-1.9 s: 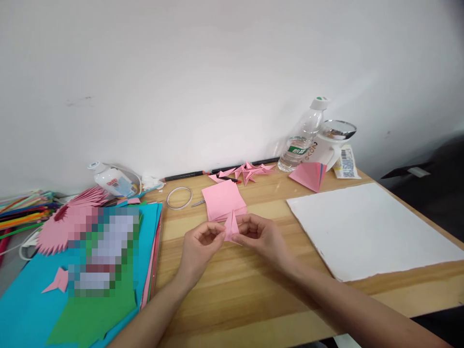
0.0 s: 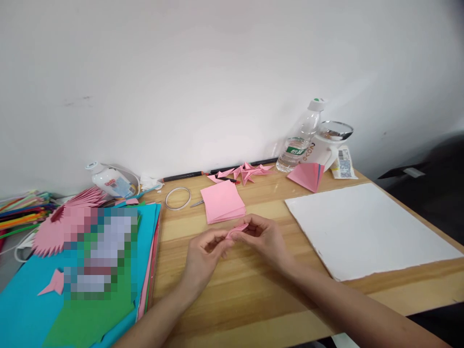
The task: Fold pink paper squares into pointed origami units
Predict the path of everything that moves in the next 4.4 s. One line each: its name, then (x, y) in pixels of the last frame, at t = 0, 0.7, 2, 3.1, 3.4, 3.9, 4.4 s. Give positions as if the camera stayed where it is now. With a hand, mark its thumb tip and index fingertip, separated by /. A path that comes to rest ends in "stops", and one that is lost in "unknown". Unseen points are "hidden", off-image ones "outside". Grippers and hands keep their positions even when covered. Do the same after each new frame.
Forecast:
pointed pink origami unit: (236, 231) (229, 229) (227, 230) (228, 229) (224, 231) stops
left hand: (234, 239)/(234, 238) (227, 234)/(227, 234) (226, 229)/(228, 232) (224, 229)/(224, 231) (223, 231)/(223, 232) (225, 234)/(224, 235) (222, 233)/(221, 228)
right hand: (232, 234)/(235, 231) (238, 225)/(241, 216) (230, 223)/(230, 227) (228, 225)/(234, 227) (229, 230)/(229, 231) (231, 234)/(226, 233) (232, 235)/(227, 239)

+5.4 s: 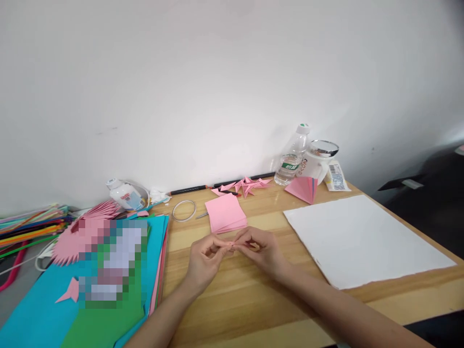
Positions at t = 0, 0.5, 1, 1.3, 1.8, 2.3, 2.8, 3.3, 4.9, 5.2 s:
pointed pink origami unit: (232, 245) (232, 247) (232, 251) (232, 255) (228, 243) (227, 237) (227, 237) (227, 235) (261, 189) (258, 189)
left hand: (232, 246)/(231, 249) (234, 253)/(232, 248) (235, 248)/(230, 253) (235, 250)/(229, 256) (228, 241)/(223, 247) (225, 236)/(219, 243) (225, 237)/(220, 242) (224, 235)/(219, 237) (214, 237)/(216, 219) (214, 238)/(214, 217)
right hand: (234, 247)/(235, 252) (236, 247)/(234, 247) (234, 249)/(234, 251) (233, 251)/(232, 252) (234, 241)/(238, 246) (236, 233)/(241, 243) (235, 233)/(238, 239) (236, 232)/(243, 242) (256, 197)/(258, 202) (256, 202)/(253, 204)

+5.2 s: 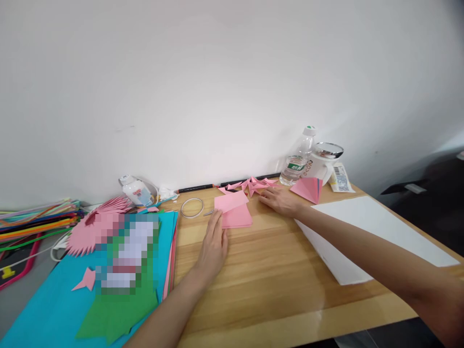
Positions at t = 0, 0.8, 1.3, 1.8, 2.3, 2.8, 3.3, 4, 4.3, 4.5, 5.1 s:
pink paper square: (231, 202) (240, 209) (239, 227) (251, 227) (246, 239) (245, 242) (246, 244) (247, 250) (248, 254) stops
left hand: (224, 231)/(225, 211) (223, 222)/(217, 211) (226, 226)/(227, 219) (239, 236)/(243, 220) (243, 237)/(239, 231) (241, 235)/(239, 232) (240, 236)/(236, 230) (237, 233)/(237, 232) (240, 234)/(239, 234) (239, 235)/(239, 239) (240, 237)/(239, 239)
right hand: (263, 200)/(260, 202) (250, 209)/(245, 208) (248, 211)/(244, 212) (250, 215)/(247, 203) (244, 226)/(242, 221) (242, 230)/(240, 225) (243, 229)/(241, 227) (241, 233)/(241, 233) (240, 236)/(243, 231) (239, 240)/(241, 232) (242, 246)/(247, 250)

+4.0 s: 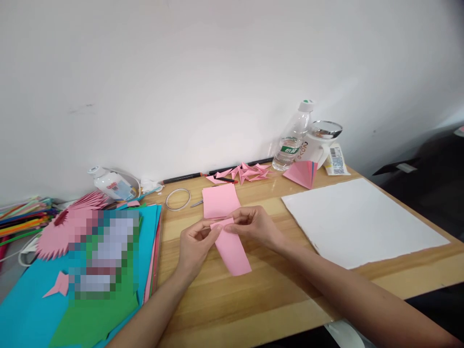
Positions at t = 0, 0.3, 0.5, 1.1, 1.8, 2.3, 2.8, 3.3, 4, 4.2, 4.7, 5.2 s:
pink paper square: (231, 247) (233, 251) (235, 255) (236, 251) (223, 226) (223, 224) (223, 225) (224, 225) (226, 225) (226, 225) (223, 222) (233, 238)
left hand: (222, 228)/(223, 227) (225, 229)/(225, 229) (225, 230)/(225, 234) (225, 232)/(225, 234) (207, 218)/(204, 218) (206, 218)/(203, 218) (206, 217)/(204, 218) (207, 219)/(204, 218) (210, 221)/(207, 218) (211, 221)/(207, 219) (206, 218)/(204, 219) (217, 234)/(223, 236)
right hand: (226, 228)/(227, 227) (224, 231)/(229, 224) (224, 236)/(227, 226) (228, 240)/(233, 244) (227, 223)/(232, 223) (228, 216)/(232, 222) (229, 214)/(230, 218) (230, 213)/(231, 217) (231, 213)/(235, 219) (231, 213)/(232, 217) (233, 209)/(236, 212) (248, 225)/(248, 229)

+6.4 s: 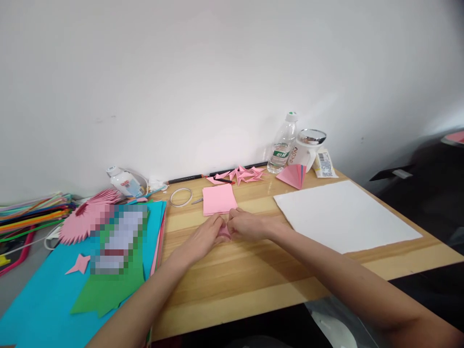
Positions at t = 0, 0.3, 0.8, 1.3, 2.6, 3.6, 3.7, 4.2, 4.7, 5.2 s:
pink paper square: (225, 233) (226, 230) (233, 230) (233, 229) (228, 221) (212, 214) (216, 213) (215, 216) (211, 213) (217, 208)
left hand: (229, 238)/(225, 235) (228, 238)/(226, 235) (228, 237)/(225, 240) (230, 235)/(225, 238) (211, 226)/(209, 230) (210, 215)/(211, 218) (210, 215)/(211, 216) (209, 215)/(211, 218) (206, 214)/(208, 211) (208, 223)/(214, 203)
right hand: (233, 233)/(236, 239) (227, 235)/(230, 234) (249, 231)/(245, 229) (243, 245)/(235, 246) (235, 220)/(242, 223) (217, 221)/(214, 208) (218, 218)/(216, 209) (222, 210)/(233, 221) (228, 210)/(223, 207) (224, 213)/(223, 214)

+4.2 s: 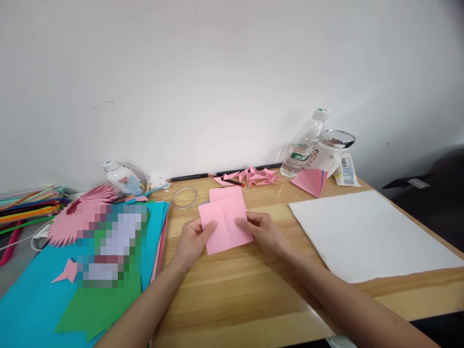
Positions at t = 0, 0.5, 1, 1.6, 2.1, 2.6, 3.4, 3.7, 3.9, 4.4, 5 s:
pink paper square: (225, 225) (222, 221) (229, 217) (226, 220) (226, 231) (230, 236) (233, 235) (233, 235) (233, 236) (233, 239) (229, 236)
left hand: (219, 224)/(220, 226) (216, 223)/(217, 218) (222, 238)/(225, 211) (226, 230)/(214, 205) (224, 228)/(223, 222) (228, 231)/(227, 231) (223, 227)/(228, 231) (223, 226)/(229, 229) (222, 226)/(229, 229) (230, 232)/(231, 231) (226, 229)/(224, 229)
right hand: (236, 220)/(246, 232) (243, 220)/(236, 215) (238, 223)/(236, 223) (237, 227)/(241, 206) (234, 231)/(235, 226) (234, 230)/(236, 228) (234, 228)/(235, 232) (234, 228)/(235, 232) (234, 228)/(236, 232) (232, 232)/(235, 234) (237, 223)/(242, 228)

